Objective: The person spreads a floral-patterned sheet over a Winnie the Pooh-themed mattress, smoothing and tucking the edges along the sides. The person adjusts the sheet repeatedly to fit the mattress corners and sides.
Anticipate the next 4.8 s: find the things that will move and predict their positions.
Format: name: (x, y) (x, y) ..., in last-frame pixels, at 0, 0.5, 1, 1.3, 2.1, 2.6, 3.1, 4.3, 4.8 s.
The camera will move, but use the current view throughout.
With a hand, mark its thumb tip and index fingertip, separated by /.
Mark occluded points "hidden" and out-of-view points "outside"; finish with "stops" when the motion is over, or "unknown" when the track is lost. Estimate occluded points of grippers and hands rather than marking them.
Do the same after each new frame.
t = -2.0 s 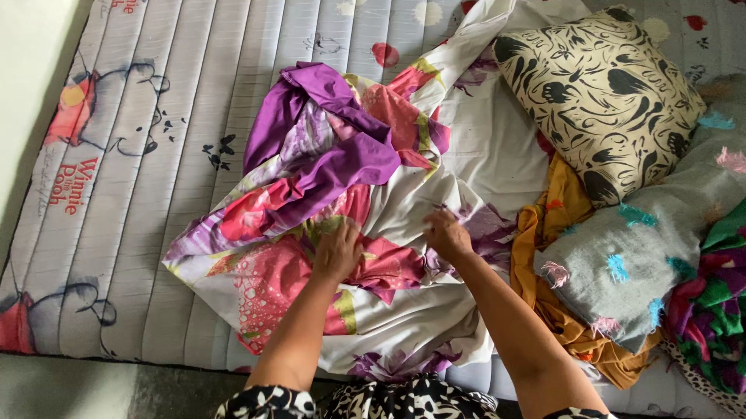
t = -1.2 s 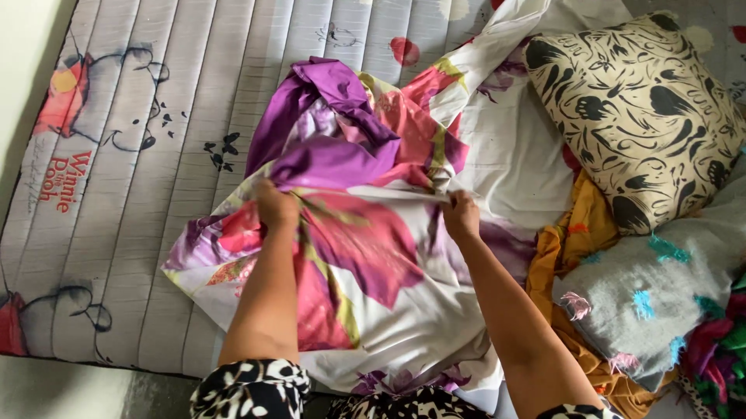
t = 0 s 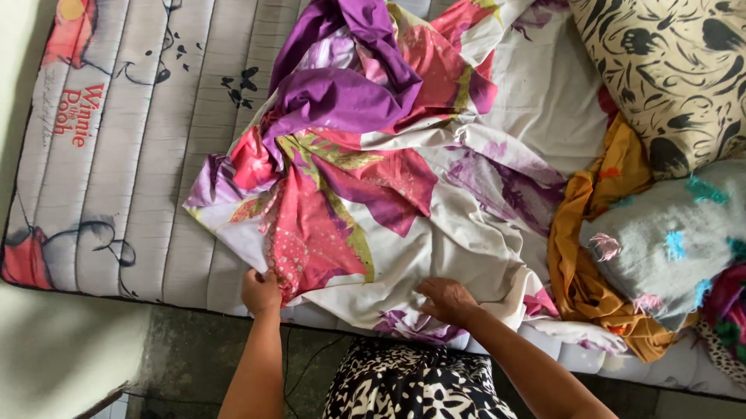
floral-patterned bed sheet: (379, 163) (384, 162) (388, 167) (391, 160) (386, 170) (383, 177) (388, 172) (379, 154) (311, 158)
left hand: (271, 271)/(259, 270) (259, 269)/(218, 263) (410, 284)/(403, 246) (411, 291)/(401, 246) (270, 281)/(235, 281) (211, 306)/(211, 307) (256, 260)/(219, 241) (211, 203)/(208, 197) (123, 233)/(122, 226)
right hand: (417, 309)/(418, 292) (426, 302)/(427, 293) (466, 314)/(463, 311) (474, 360)/(468, 355) (418, 291)/(411, 274) (392, 272)/(394, 267) (379, 263)/(385, 262) (293, 94)/(297, 90) (231, 70)/(228, 46)

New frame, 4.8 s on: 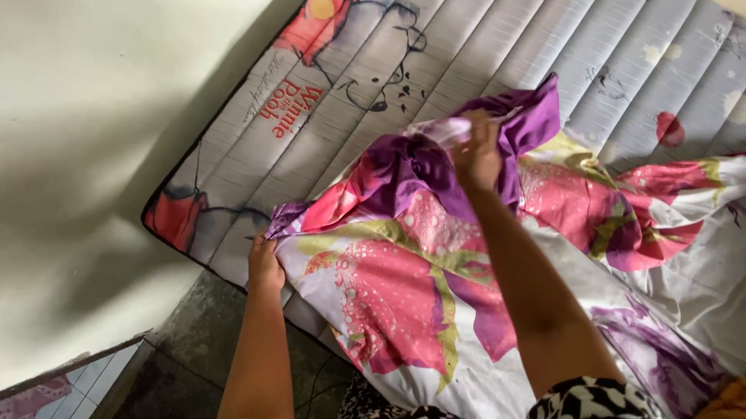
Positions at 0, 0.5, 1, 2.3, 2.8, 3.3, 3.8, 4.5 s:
floral-patterned bed sheet: (501, 256) (467, 245) (484, 229) (422, 203) (422, 199) (420, 196) (412, 183) (366, 167)
left hand: (278, 236)/(277, 226) (252, 237)/(250, 238) (263, 235)/(268, 233) (255, 243)/(213, 222) (247, 228)/(206, 218) (247, 221)/(207, 214) (217, 226)/(197, 218) (195, 218)/(189, 210)
right hand: (457, 139)/(471, 121) (470, 35)/(458, 21) (405, 185)/(410, 178) (319, 265)/(326, 226) (329, 262)/(328, 219) (329, 257)/(329, 217) (315, 200)/(321, 195) (266, 158)/(254, 128)

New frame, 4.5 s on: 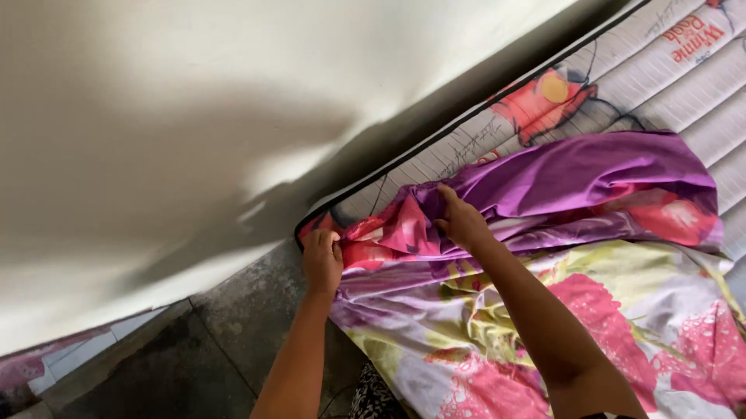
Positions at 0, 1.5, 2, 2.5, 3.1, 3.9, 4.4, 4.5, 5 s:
floral-patterned bed sheet: (559, 291) (572, 318) (591, 333) (582, 341) (594, 359) (614, 377) (603, 372) (603, 371) (616, 382)
left hand: (335, 246)/(337, 239) (352, 218)/(345, 199) (437, 199)/(430, 171) (494, 244)/(501, 209) (530, 327)/(544, 291) (548, 410)/(579, 364) (542, 406)/(573, 360) (542, 406)/(573, 359) (538, 399)/(568, 356)
right hand: (438, 223)/(439, 188) (396, 323)/(391, 307) (533, 333)/(571, 320) (559, 333)/(599, 324) outside outside outside outside outside

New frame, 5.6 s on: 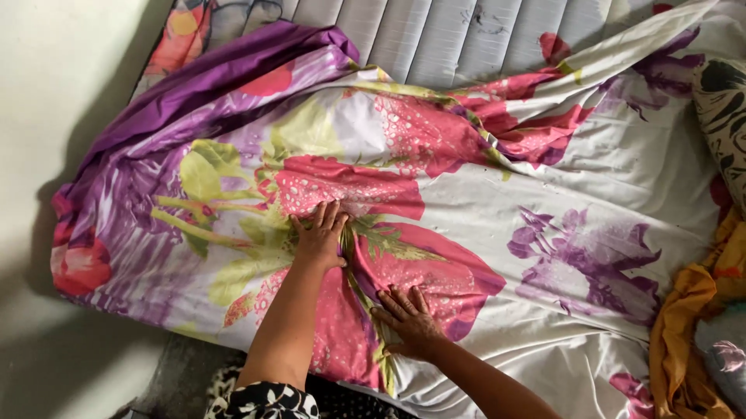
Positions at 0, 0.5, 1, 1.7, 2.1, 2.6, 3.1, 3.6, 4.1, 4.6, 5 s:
floral-patterned bed sheet: (385, 204) (389, 205) (360, 192) (321, 159) (310, 151) (300, 158) (308, 159) (292, 110) (295, 89) (303, 58) (302, 45)
left hand: (345, 265)/(346, 215) (344, 266)/(346, 215) (311, 167)/(312, 160) (156, 24)/(151, 18) (170, 69)/(143, 39) (196, 64)/(164, 39) (195, 29)/(167, 27) (194, 23)/(169, 18) (188, 12)/(163, 8) stops
right hand: (383, 355)/(370, 309) (384, 355)/(370, 309) (406, 157)/(407, 162) (383, 29)/(390, 31) (363, 38)/(367, 37) (352, 88)/(354, 88) (370, 41)/(372, 34) (341, 44)/(345, 44) (361, 6)/(357, 10) outside outside

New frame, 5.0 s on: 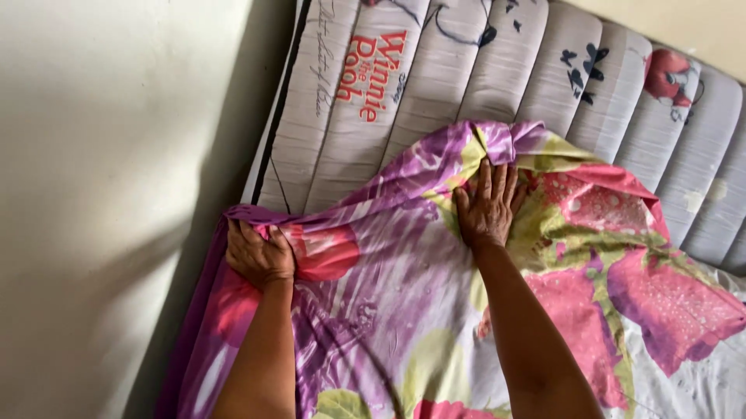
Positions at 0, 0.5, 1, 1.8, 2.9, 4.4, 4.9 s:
floral-patterned bed sheet: (437, 303) (431, 288) (408, 279) (415, 271) (436, 278) (424, 263) (421, 264)
left hand: (272, 225)/(242, 219) (273, 220)/(242, 213) (275, 223)/(242, 214) (276, 225)/(244, 216) (341, 167)/(333, 163) (235, 105)/(242, 102) (312, 190)/(283, 169)
right hand: (455, 190)/(486, 160) (454, 190)/(483, 163) (457, 192)/(484, 165) (457, 187)/(483, 161) (494, 122)/(493, 113) (490, 71)/(489, 69) (433, 136)/(436, 113)

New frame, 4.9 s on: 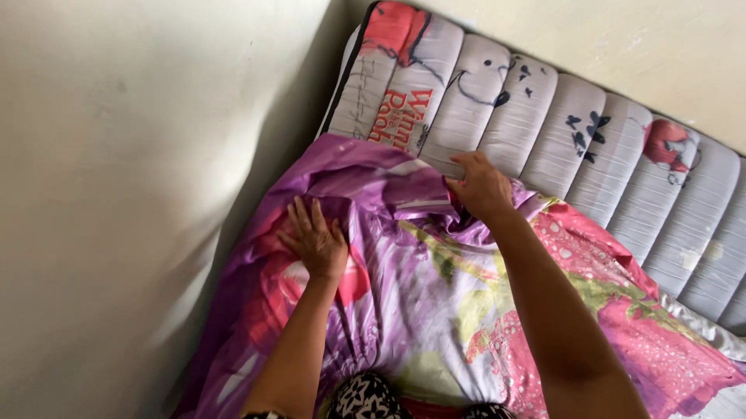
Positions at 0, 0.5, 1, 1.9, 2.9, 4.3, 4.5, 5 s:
floral-patterned bed sheet: (425, 297) (421, 280) (404, 263) (412, 259) (391, 222) (397, 213) (402, 219) (404, 223)
left hand: (336, 220)/(315, 200) (355, 211)/(316, 190) (355, 214)/(317, 192) (385, 163)/(351, 134) (385, 174)/(356, 143) (388, 163)/(358, 142) (387, 169)/(358, 144) (383, 164)/(355, 144)
right hand: (446, 184)/(450, 165) (419, 133)/(422, 122) (429, 104)/(433, 81) (449, 138)/(455, 131) (422, 75)/(410, 64) (425, 140)/(421, 112) (435, 144)/(444, 106) (429, 150)/(437, 114)

